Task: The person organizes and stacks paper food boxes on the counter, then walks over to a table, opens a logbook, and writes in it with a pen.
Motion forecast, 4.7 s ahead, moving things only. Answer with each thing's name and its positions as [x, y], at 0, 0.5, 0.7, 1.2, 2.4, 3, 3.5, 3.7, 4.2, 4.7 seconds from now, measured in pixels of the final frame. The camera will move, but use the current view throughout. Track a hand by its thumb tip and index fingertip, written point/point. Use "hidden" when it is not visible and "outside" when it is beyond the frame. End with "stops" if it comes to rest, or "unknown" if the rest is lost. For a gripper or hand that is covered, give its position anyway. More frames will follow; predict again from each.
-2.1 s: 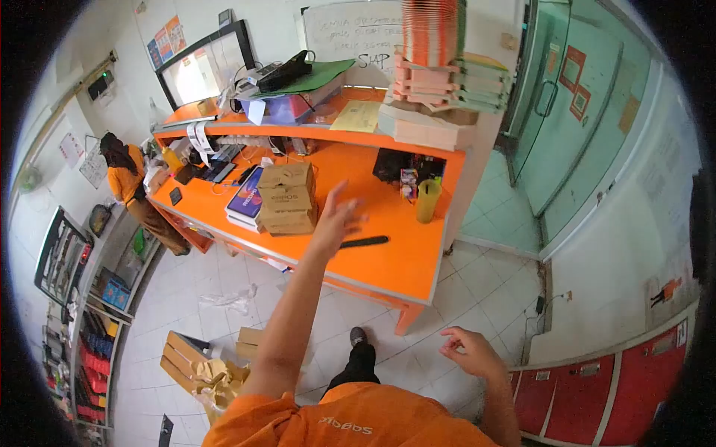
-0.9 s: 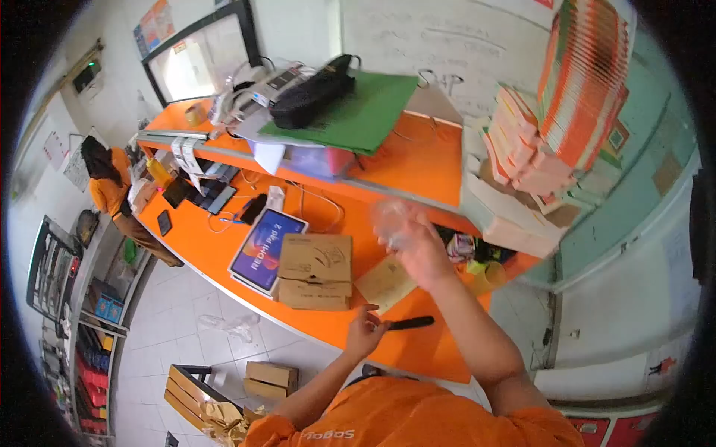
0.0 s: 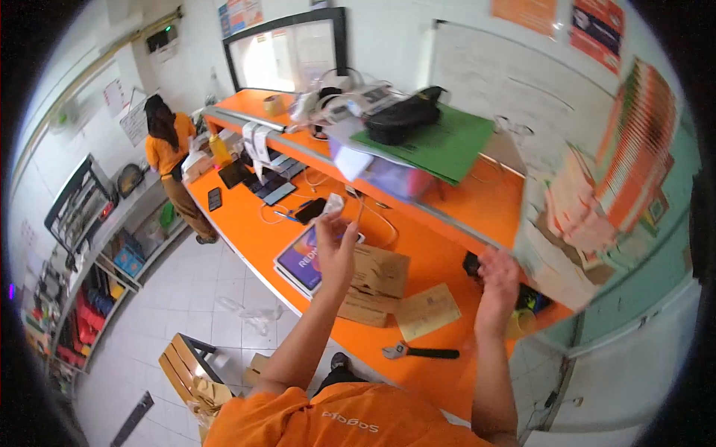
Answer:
clear plastic lid: [476, 324] [479, 345] stops
plastic bin piled with green folder and black pouch: [394, 159] [389, 158] [387, 156] [365, 146] [332, 123] stops
thin gray cable: [489, 173] hidden hidden hidden [479, 156] [403, 178] [363, 171] [349, 175] [354, 179] [365, 144]
whiteboard with handwriting: [517, 103] [517, 103] [517, 103] [517, 103] [517, 103] [517, 103] [517, 103] [517, 103] [505, 102] [515, 83]
left hand: [353, 224]/[343, 214] [315, 154]/[296, 142] [335, 155]/[305, 117] [341, 150]/[309, 126] [292, 181]/[282, 168] [370, 175]/[389, 187] [318, 187]/[323, 193] [271, 204]/[274, 210] [283, 206]/[283, 216] [300, 166]/[301, 178]
right hand: [499, 270]/[502, 247] [482, 146]/[458, 139] [479, 143]/[457, 133] [452, 128]/[426, 124] [462, 164]/[468, 164] [343, 195]/[348, 201] [458, 156]/[491, 137] [459, 155]/[486, 136] [498, 54]/[518, 39] [512, 29]/[537, 27]

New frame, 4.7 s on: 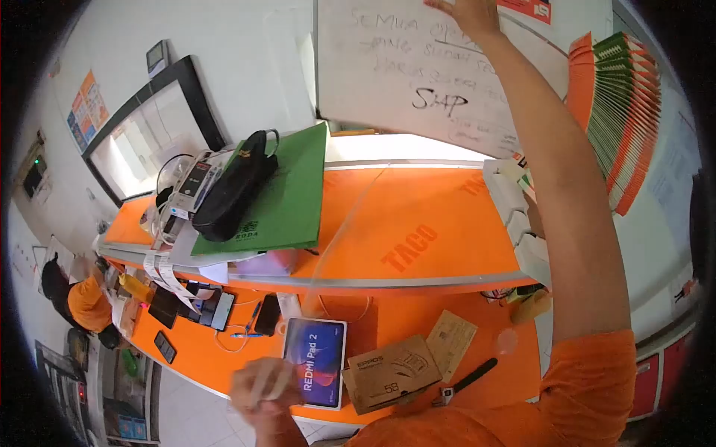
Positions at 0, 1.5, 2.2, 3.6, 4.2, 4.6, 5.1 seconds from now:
thin gray cable: [317, 272] [157, 388] [189, 394] [191, 374] [263, 390] hidden hidden
whiteboard with handwriting: [434, 69] [413, 90] [420, 104] [409, 95] stops
left hand: [280, 393]/[287, 392] [77, 406]/[72, 391] [126, 403]/[136, 401] [135, 374]/[146, 378] [250, 355]/[231, 345] [399, 120]/[414, 132] [336, 132]/[318, 134]
right hand: [427, 4]/outside [381, 27]/[410, 12] [376, 51]/[398, 35] [374, 25]/[393, 20] [386, 37]/[389, 12] [450, 40]/[455, 8] [461, 39]/[467, 17]

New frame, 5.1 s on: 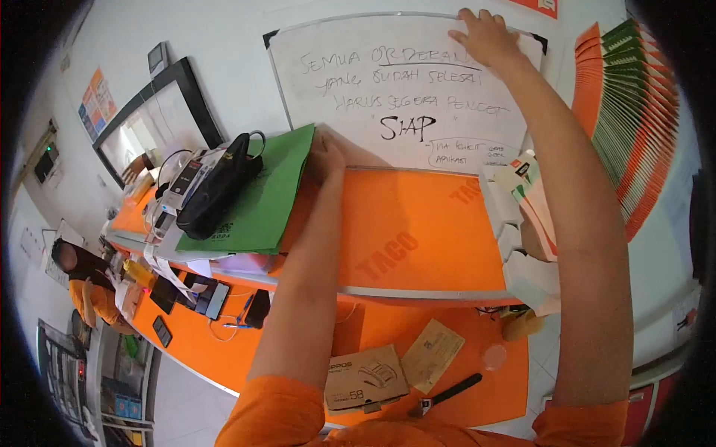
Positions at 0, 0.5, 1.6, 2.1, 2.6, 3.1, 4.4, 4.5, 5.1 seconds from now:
whiteboard with handwriting: [403, 95] [404, 98] [402, 98] [404, 100] [419, 97] stops
tall stack of small paper food boxes: [629, 117] [629, 117] [629, 117] [629, 117] [629, 117] [629, 117] [629, 117] [629, 117] [626, 156]
left hand: [325, 133]/[309, 135] [319, 140]/[294, 138] [307, 136]/[295, 125] [310, 141]/[297, 133] [395, 151]/[380, 142] outside/[379, 445] [591, 375]/[583, 344] [626, 316]/[584, 273] [602, 223]/[614, 220]
right hand: [454, 35]/[462, 11] [452, 29]/[466, 16] [455, 19]/[471, 18] [454, 34]/[461, 21] [388, 254]/[393, 232] [437, 414]/[443, 402] [553, 430]/[554, 410] [606, 403]/[617, 375] unknown

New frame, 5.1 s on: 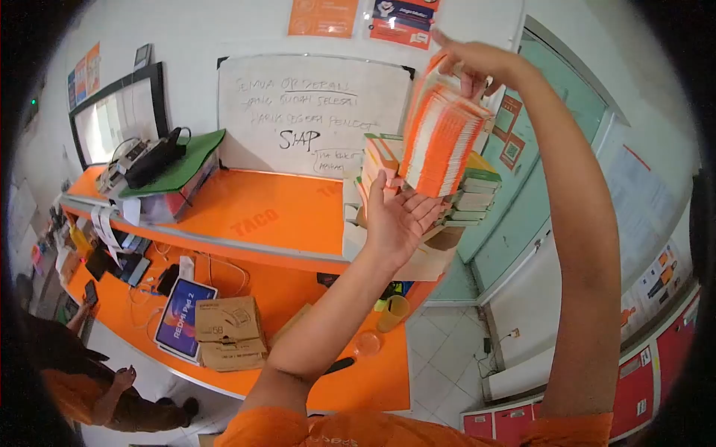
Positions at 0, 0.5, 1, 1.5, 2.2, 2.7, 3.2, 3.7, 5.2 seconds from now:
black-handled adjustable wrench: [338, 365] [338, 365] [338, 365] [338, 365] [293, 344] [305, 353] [296, 364] [403, 444] outside
tall stack of small paper food boxes: [442, 134] [446, 134] [428, 333] [338, 395] [327, 343] [335, 326] [340, 311] [337, 329] [337, 329]
left hand: [380, 170]/[424, 182] [422, 178]/[439, 188] [416, 391]/[385, 355] [341, 425]/[357, 416] [299, 356]/[289, 340] [307, 373]/[297, 370] [303, 374]/[301, 379] outside outside
right hand: [429, 43]/[449, 76] [435, 130]/[450, 98] [439, 413]/[448, 382] [369, 444]/[358, 419] [337, 390]/[333, 365] [335, 373]/[336, 347] [318, 367]/[335, 338] outside outside

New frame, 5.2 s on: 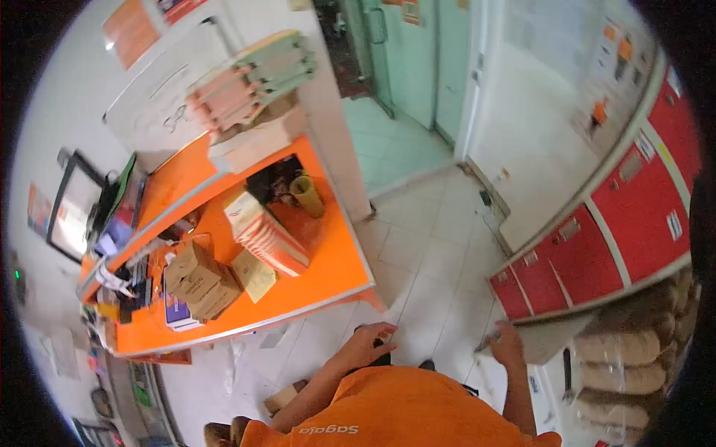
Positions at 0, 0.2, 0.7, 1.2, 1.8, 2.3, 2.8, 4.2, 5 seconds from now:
stack of wide orange-green paper food boxes: [252, 84] [252, 84] [252, 84] [250, 78] [202, 42] [367, 211] [347, 264] [279, 226] [279, 226]
orange printed notice sheet: hidden hidden [253, 115] [253, 115] [253, 115] [253, 115] [253, 115] [262, 230] [239, 272]
left hand: [395, 344]/[394, 329] [343, 323]/[343, 308] [167, 165]/[188, 158] [193, 83]/[213, 102] [126, 84]/[139, 84] [294, 231]/[300, 216] [307, 289]/[299, 279] [245, 258]/[237, 248] [239, 319]/[234, 310]
right hand: [487, 338]/[499, 323] [424, 304]/[435, 287] [332, 84]/[344, 91] [284, 27]/[283, 49] outside [460, 229]/[456, 209] [400, 249]/[392, 245] [310, 292]/[300, 277] [298, 253]/[302, 257]

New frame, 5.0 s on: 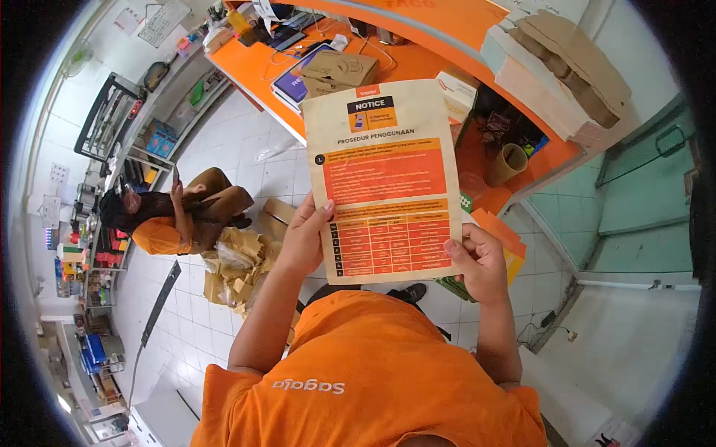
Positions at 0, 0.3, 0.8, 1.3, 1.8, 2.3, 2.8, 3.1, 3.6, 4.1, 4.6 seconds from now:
stack of wide orange-green paper food boxes: [500, 248] [500, 248] [500, 248] [500, 248] [500, 248] [500, 248] [500, 248] [500, 248] [476, 248] [468, 249] [501, 221]
orange printed notice sheet: [386, 182] [353, 182] [287, 187] [258, 202] [239, 273] [235, 262] stops
left hand: [329, 202]/[336, 182] [316, 197]/[322, 173] [267, 207]/[276, 192] [268, 227]/[273, 216] [256, 298]/[255, 303] [302, 303]/[300, 306] [330, 188]/[339, 199] [372, 210]/[370, 200] [410, 202]/[388, 200] [398, 214]/[403, 222] [391, 242]/[399, 212]
right hand: [450, 241]/[446, 244] [425, 238]/[423, 237] [361, 213]/[359, 212] [380, 200]/[373, 189] [378, 222]/[375, 212] [433, 248]/[434, 237] [518, 241]/[518, 255] [549, 288]/[561, 278] [520, 256]/[504, 250] [505, 261]/[497, 253] [508, 286]/[531, 235]

